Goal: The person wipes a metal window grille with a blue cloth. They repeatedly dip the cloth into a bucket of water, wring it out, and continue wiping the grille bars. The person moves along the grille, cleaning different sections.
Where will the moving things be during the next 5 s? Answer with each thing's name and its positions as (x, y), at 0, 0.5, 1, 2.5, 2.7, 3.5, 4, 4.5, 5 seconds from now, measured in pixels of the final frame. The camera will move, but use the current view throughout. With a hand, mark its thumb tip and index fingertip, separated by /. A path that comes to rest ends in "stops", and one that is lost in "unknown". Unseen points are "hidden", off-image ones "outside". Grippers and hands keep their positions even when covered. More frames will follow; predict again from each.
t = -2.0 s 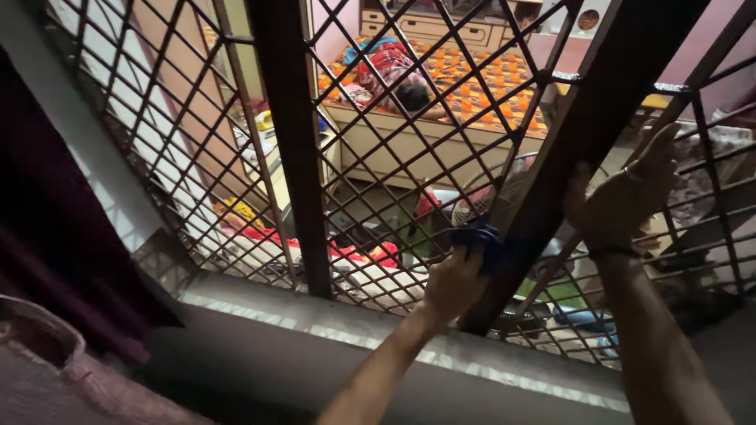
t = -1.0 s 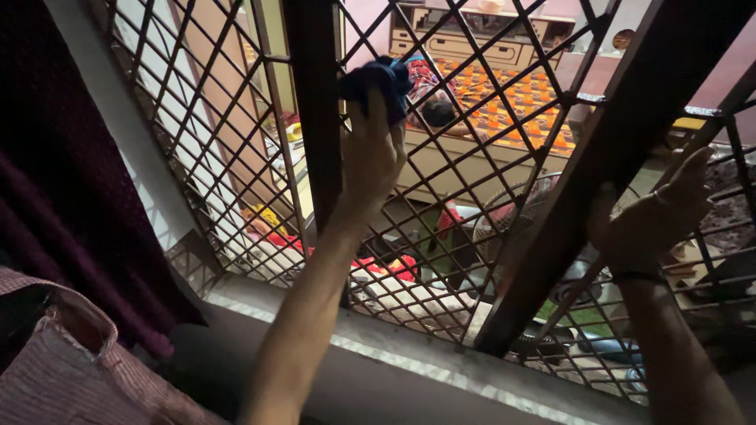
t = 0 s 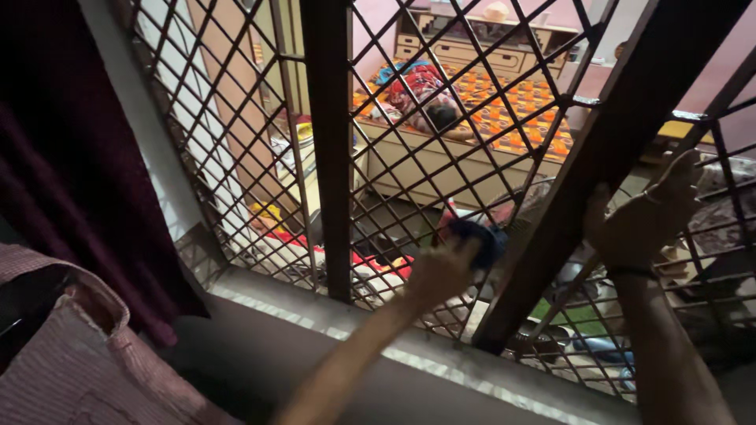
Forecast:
dark blue cloth: (477, 240) (345, 31) (405, 129) outside outside outside outside outside outside
left hand: (477, 264)/(477, 241) (367, 56)/(337, 13) (420, 160)/(406, 124) outside/(553, 400) outside outside outside outside outside
right hand: (599, 191)/(684, 163) (596, 196)/(678, 168) (598, 203)/(682, 182) outside/(566, 420) outside outside outside outside outside

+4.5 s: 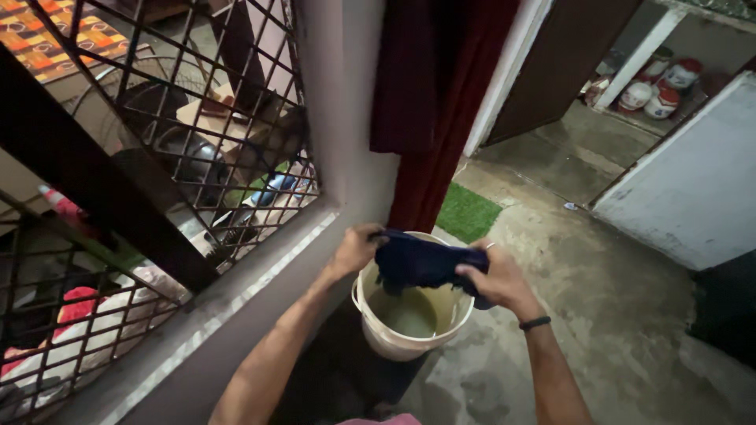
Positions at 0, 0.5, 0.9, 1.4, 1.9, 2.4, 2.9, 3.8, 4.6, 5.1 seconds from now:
dark blue cloth: (425, 262) (430, 275) (446, 275) (421, 273) (445, 265) (461, 268) (433, 224) (440, 257) (431, 272) (416, 283)
left hand: (386, 240)/(386, 235) (369, 249)/(371, 239) (393, 264)/(394, 252) (450, 257)/(452, 244) (460, 249)/(459, 231) (475, 228)/(469, 228) (445, 155)/(447, 159) (407, 240)/(411, 230) (407, 265)/(418, 252) (400, 271)/(394, 272)
right hand: (463, 267)/(472, 252) (492, 269)/(501, 266) (492, 243)/(504, 244) (456, 270)/(459, 257) (466, 256)/(472, 251) (453, 277)/(453, 262) (440, 300)/(445, 290) (466, 241)/(470, 239) (440, 254)/(439, 247) (419, 265)/(419, 261)

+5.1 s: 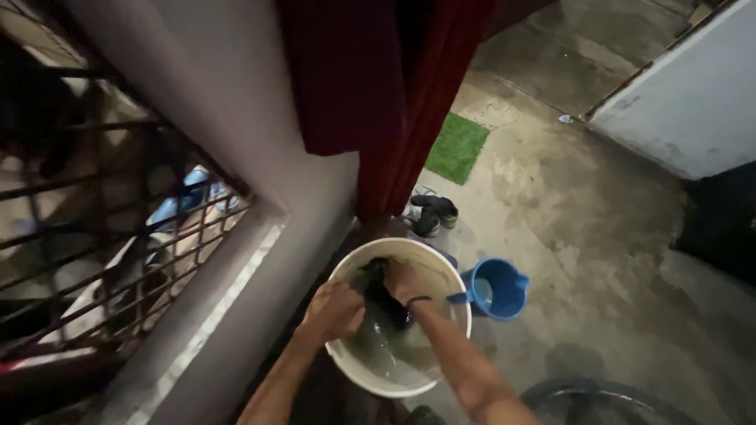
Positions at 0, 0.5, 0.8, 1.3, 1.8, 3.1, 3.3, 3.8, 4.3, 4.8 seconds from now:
dark blue cloth: (385, 295) (390, 284) (387, 287) (378, 290) (375, 334) (397, 333) (404, 332) (409, 386) (415, 384) (389, 311)
left hand: (359, 314)/(352, 315) (359, 300)/(351, 303) (359, 307)/(353, 305) (360, 306)/(356, 306) (347, 318)/(345, 310) (249, 288)/(262, 271) (261, 283)/(271, 270) (351, 321)/(362, 289) (468, 360)/(469, 336) (333, 258)/(329, 244)
right hand: (387, 271)/(387, 263) (385, 306)/(386, 289) (372, 335)/(368, 325) (404, 280)/(393, 285) (359, 324)/(361, 321) (519, 316)/(529, 305) (532, 302)/(541, 298) (513, 331)/(519, 327) (424, 374)/(428, 306) (438, 362)/(429, 337)

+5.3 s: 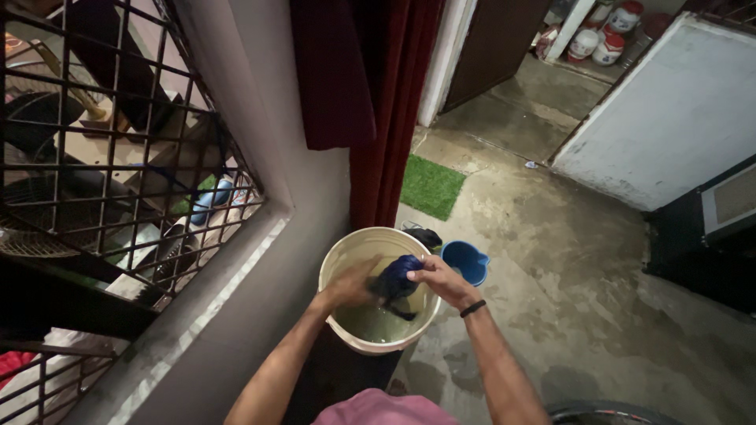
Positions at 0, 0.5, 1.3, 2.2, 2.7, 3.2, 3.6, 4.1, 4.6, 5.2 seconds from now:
dark blue cloth: (397, 282) (395, 268) (410, 262) (403, 261) (392, 252) (385, 271) (382, 278) (377, 287) (377, 282) (379, 273)
left hand: (377, 300)/(377, 264) (383, 266)/(395, 248) (391, 286)/(371, 249) (394, 271)/(404, 244) (405, 265)/(393, 246) (391, 256)/(389, 239) (387, 246)/(383, 234) (378, 243)/(377, 234) (371, 237)/(380, 238) (372, 228)/(391, 234)
right hand: (409, 276)/(402, 271) (402, 283)/(411, 251) (424, 265)/(423, 235) (416, 250)/(412, 240) (426, 246)/(404, 238) (395, 241)/(380, 240) (373, 248)/(370, 243) (379, 241)/(376, 247) (378, 240)/(378, 244) (387, 230)/(384, 237)

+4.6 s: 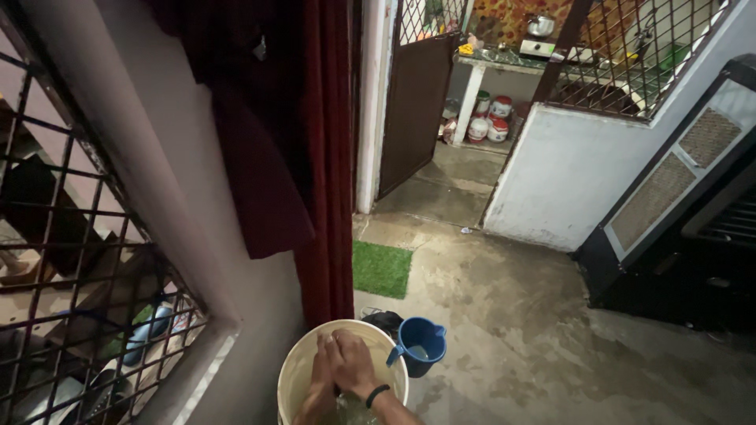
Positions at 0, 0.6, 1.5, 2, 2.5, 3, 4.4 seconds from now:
dark blue cloth: (337, 385) (337, 374) (343, 365) (345, 360) (343, 339) (345, 339) (322, 366)
left hand: (324, 335)/(335, 333) (323, 326)/(344, 327) (326, 337)/(345, 350) (335, 333)/(340, 341) (331, 331)/(334, 329) (329, 336)/(328, 330) (287, 343)/(302, 344)
right hand: (328, 338)/(330, 343) (336, 325)/(335, 334) (331, 344)/(332, 337) (343, 333)/(342, 337) (348, 334)/(353, 316) (350, 335)/(348, 322) (354, 343)/(350, 338)

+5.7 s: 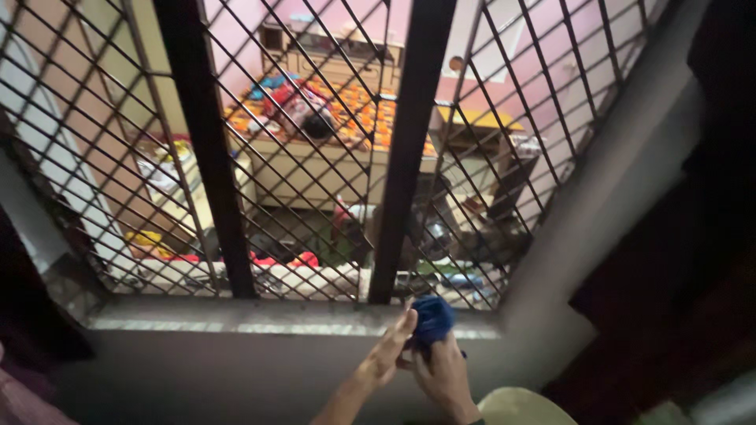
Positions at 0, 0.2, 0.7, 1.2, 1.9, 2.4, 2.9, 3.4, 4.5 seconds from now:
dark blue cloth: (431, 322) (386, 311) (339, 230) (317, 164) outside (302, 57) (309, 61) outside (284, 35)
left hand: (413, 318)/(421, 307) (374, 297)/(393, 302) (333, 228)/(335, 213) (317, 138)/(304, 128) outside (311, 84)/(303, 47) (309, 89)/(306, 37) (301, 18)/outside (306, 45)/(275, 33)
right hand: (413, 352)/(424, 345) (377, 343)/(387, 331) (410, 165)/(420, 153) (418, 78)/(439, 44) (415, 91)/(436, 59) (415, 87)/(437, 57) (411, 94)/(432, 58) (413, 93)/(430, 57) (412, 100)/(432, 66)

